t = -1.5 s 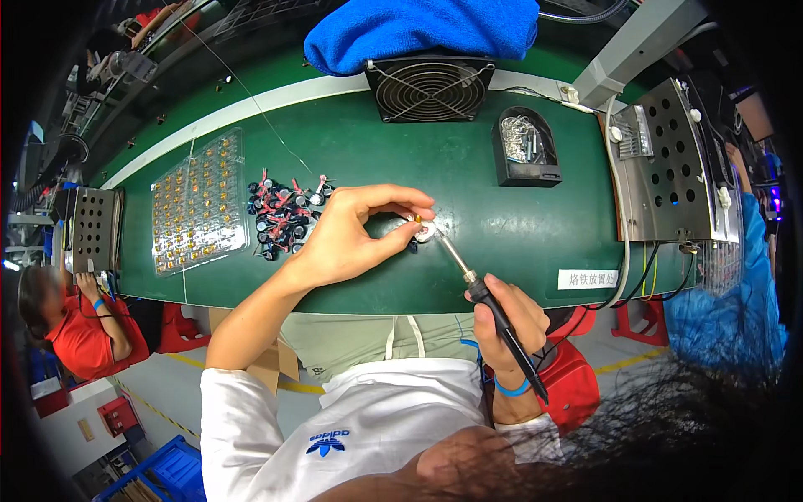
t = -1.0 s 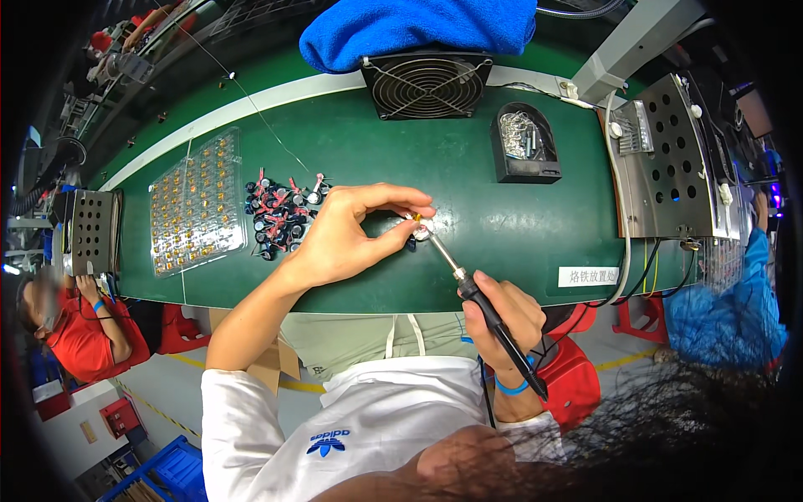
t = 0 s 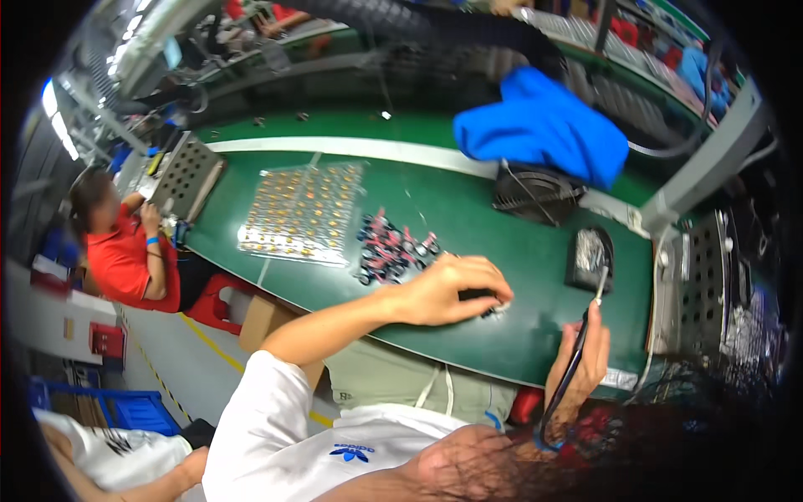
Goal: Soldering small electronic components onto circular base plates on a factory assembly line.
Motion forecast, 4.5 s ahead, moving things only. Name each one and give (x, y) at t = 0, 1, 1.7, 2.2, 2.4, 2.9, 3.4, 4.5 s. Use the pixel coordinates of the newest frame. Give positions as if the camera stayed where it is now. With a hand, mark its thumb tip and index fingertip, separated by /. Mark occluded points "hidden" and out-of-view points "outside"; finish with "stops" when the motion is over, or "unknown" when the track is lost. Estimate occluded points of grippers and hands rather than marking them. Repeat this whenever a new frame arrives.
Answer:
black-handled soldering iron: (585, 331) (560, 354) (545, 352) (538, 336) (530, 334) (522, 330) (537, 333) (544, 347)
black round component with pink wires: (487, 311) hidden (433, 128) stops
black round component with pink wires: hidden hidden hidden (482, 300) (489, 308) (489, 312) stops
left hand: (494, 305)/(508, 297) (413, 243)/(421, 231) (444, 255)/(461, 246) (486, 298)/(491, 288) (491, 306)/(495, 297) (478, 323)/(487, 315) (289, 209)/(292, 200) (409, 247)/(414, 223)
right hand: (568, 331)/(593, 305) (547, 346)/(572, 320) (527, 340)/(551, 317) (512, 329)/(521, 325) (504, 331)/(513, 326) (500, 330)/(503, 323) (501, 333)/(514, 323) (517, 346)/(532, 326)

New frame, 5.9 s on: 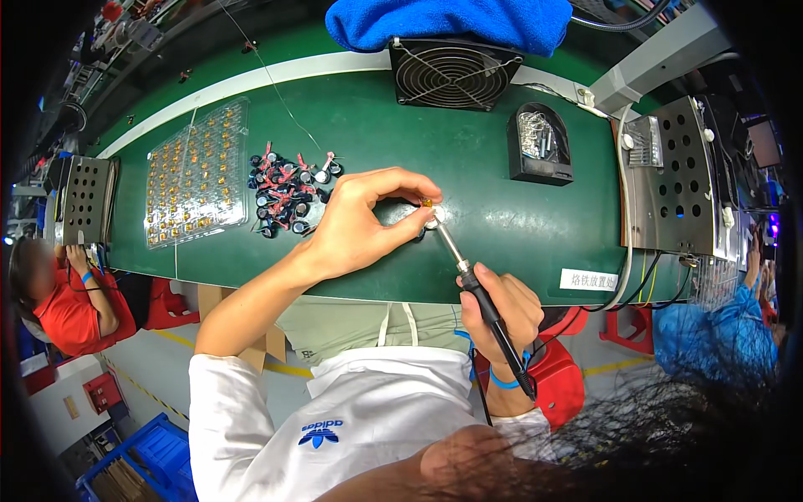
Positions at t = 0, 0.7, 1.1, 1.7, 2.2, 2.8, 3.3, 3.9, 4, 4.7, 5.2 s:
black-handled soldering iron: (481, 296) (484, 298) (481, 297) (483, 297) (485, 297) (548, 226) (495, 258) (488, 266) (490, 267) (462, 250) (490, 244)
black round component with pink wires: (419, 235) (419, 235) (419, 235) (419, 235) (419, 235) (268, 176) (222, 51) stops
small gold component: (427, 203) (425, 203) (422, 203) (422, 200) (425, 197) (290, 103) (211, 60) stops
black round component with pink wires: hidden hidden hidden hidden hidden hidden hidden hidden (334, 171) (417, 230) (424, 233)
left hand: (426, 214)/(434, 193) (422, 213)/(436, 192) (423, 213)/(439, 190) (421, 214)/(440, 190) (424, 214)/(442, 194) (317, 156)/(322, 141) (260, 136)/(267, 117) (277, 160)/(287, 145) (312, 182)/(326, 168) (412, 206)/(416, 196) (181, 171)/(180, 158)

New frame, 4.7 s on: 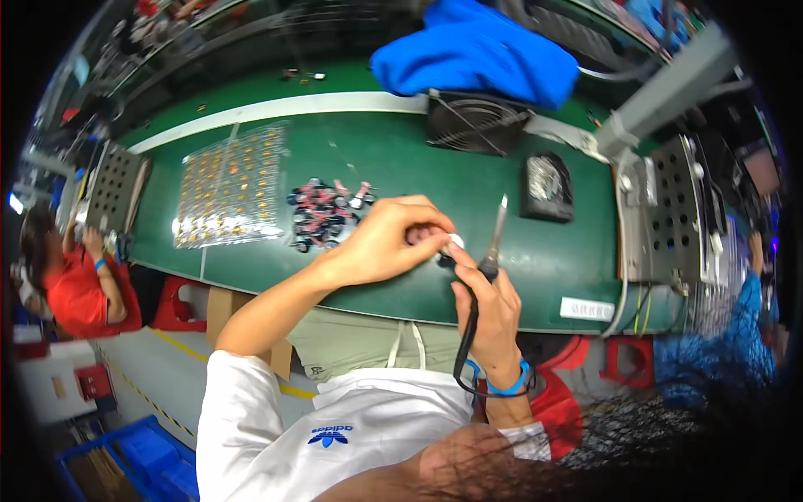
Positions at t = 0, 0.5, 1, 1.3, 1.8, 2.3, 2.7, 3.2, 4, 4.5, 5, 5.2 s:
black-handled soldering iron: (483, 280) (507, 277) (512, 277) (514, 282) (515, 323) (498, 327) (492, 322) (496, 323) (494, 324) (505, 322) (557, 273) (523, 272)
black round component with pink wires: (445, 260) (452, 262) (452, 262) (452, 262) (452, 262) (452, 262) (452, 262) (452, 262) (452, 262) (452, 262) (329, 131) (285, 89)
small gold component: hidden hidden hidden hidden (414, 218) (461, 236) (459, 232) (459, 232) (460, 234) (463, 227) (385, 150) (356, 125)
left hand: (443, 238)/(447, 230) (229, 174)/(230, 161) (219, 191)/(226, 178) (217, 183)/(220, 170) (427, 222)/(435, 204) (448, 246)/(460, 224) (450, 245)/(461, 223) (449, 246)/(462, 222) (451, 250)/(464, 226) (451, 246)/(466, 223) (340, 168)/(347, 155) (284, 95)/(284, 78)
right hand: (458, 284)/(463, 268) (472, 282)/(480, 264) (471, 284)/(485, 265) (474, 285)/(489, 264) (496, 333)/(521, 285) (482, 318)/(500, 296) (477, 313)/(493, 294) (481, 317)/(498, 299) (481, 318)/(497, 294) (489, 318)/(511, 289) (538, 269)/(565, 240) (505, 270)/(527, 238)

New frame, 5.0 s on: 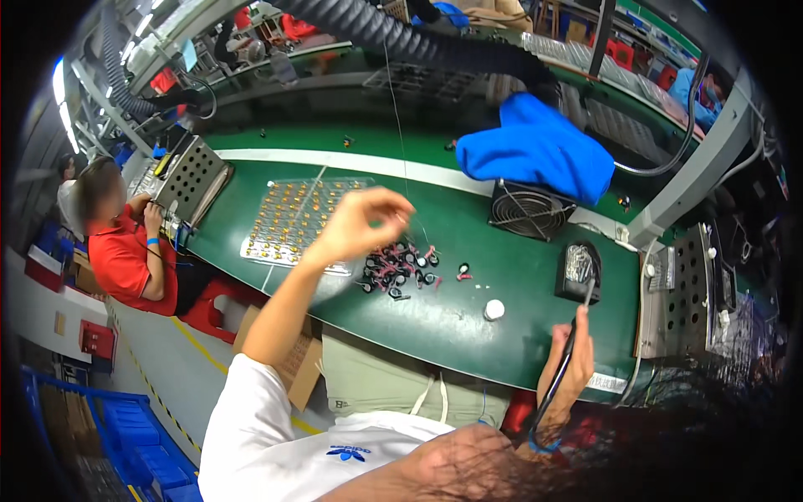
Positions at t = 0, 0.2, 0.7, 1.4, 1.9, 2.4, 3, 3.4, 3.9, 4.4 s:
black-handled soldering iron: (573, 335) (543, 331) (521, 343) (518, 329) (531, 336) (501, 319) (530, 360) (516, 373) (509, 367) (506, 367)
black round component with pink wires: (399, 190) (366, 146) (396, 144) stops
small gold component: (450, 214) (430, 190) (387, 142) stops
black round component with pink wires: (464, 269) (464, 269) (469, 273) (475, 289) (479, 302) stops
left hand: (401, 224)/(408, 214) (360, 150)/(361, 135) (453, 273)/(467, 266) (474, 313)/(481, 304) (291, 208)/(299, 198) (271, 194)/(278, 184) (468, 268)/(478, 261) (474, 291)/(481, 282) (476, 301)/(481, 293) (477, 300)/(481, 292)
right hand: (557, 332)/(582, 306) (529, 329)/(550, 301) (507, 331)/(527, 306) (497, 332)/(499, 316) (496, 341)/(507, 324) (471, 330)/(492, 306) (509, 357)/(532, 327) (506, 368)/(525, 346) (498, 363)/(516, 343) (494, 363)/(512, 344)

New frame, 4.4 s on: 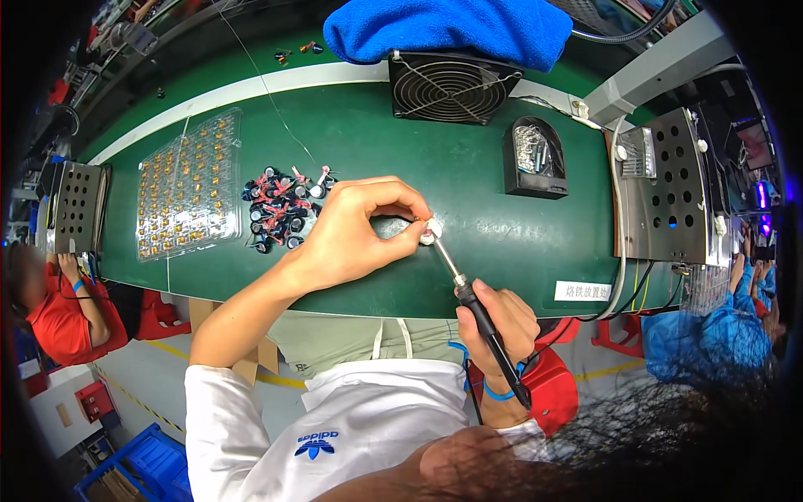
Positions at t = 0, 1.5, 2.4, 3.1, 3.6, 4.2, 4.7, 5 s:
black-handled soldering iron: (477, 309) (479, 310) (519, 273) (484, 256) (493, 266) (486, 263) (461, 261) (475, 252)
black round component with pink wires: (422, 243) (422, 243) (397, 245) (231, 53) stops
small gold component: (428, 222) (428, 222) hidden (223, 63) stops
black round component with pink wires: hidden hidden hidden hidden (277, 172) (398, 224) (409, 239) (415, 248)
left hand: (419, 229)/(422, 217) (420, 224)/(430, 216) (406, 229)/(411, 224) (247, 127)/(252, 111) (270, 174)/(274, 158) (390, 216)/(392, 202) (406, 248)/(420, 236) (236, 187)/(233, 169)
right hand: (460, 305)/(478, 278) (462, 307)/(480, 277) (488, 268)/(520, 233) (457, 257)/(482, 218) (468, 266)/(486, 227) (459, 264)/(463, 252) (438, 266)/(437, 255) (438, 267)/(444, 251)

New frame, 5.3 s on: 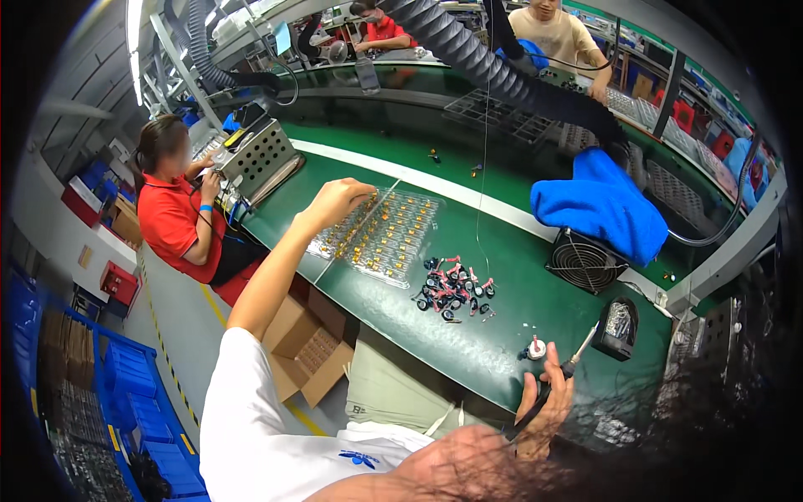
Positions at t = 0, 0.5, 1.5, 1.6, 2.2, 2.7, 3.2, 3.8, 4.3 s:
black-handled soldering iron: (561, 375) (539, 368) (551, 422) (547, 419) stops
left hand: (365, 198)/(372, 190) (350, 195)/(354, 188) (528, 319)/(536, 314) (528, 324)/(538, 316) (525, 347)/(534, 342) unknown
right hand: (528, 378)/(545, 364) (509, 372)/(533, 355) (542, 414)/(563, 402) (538, 412)/(560, 402) (528, 409)/(550, 399) stops

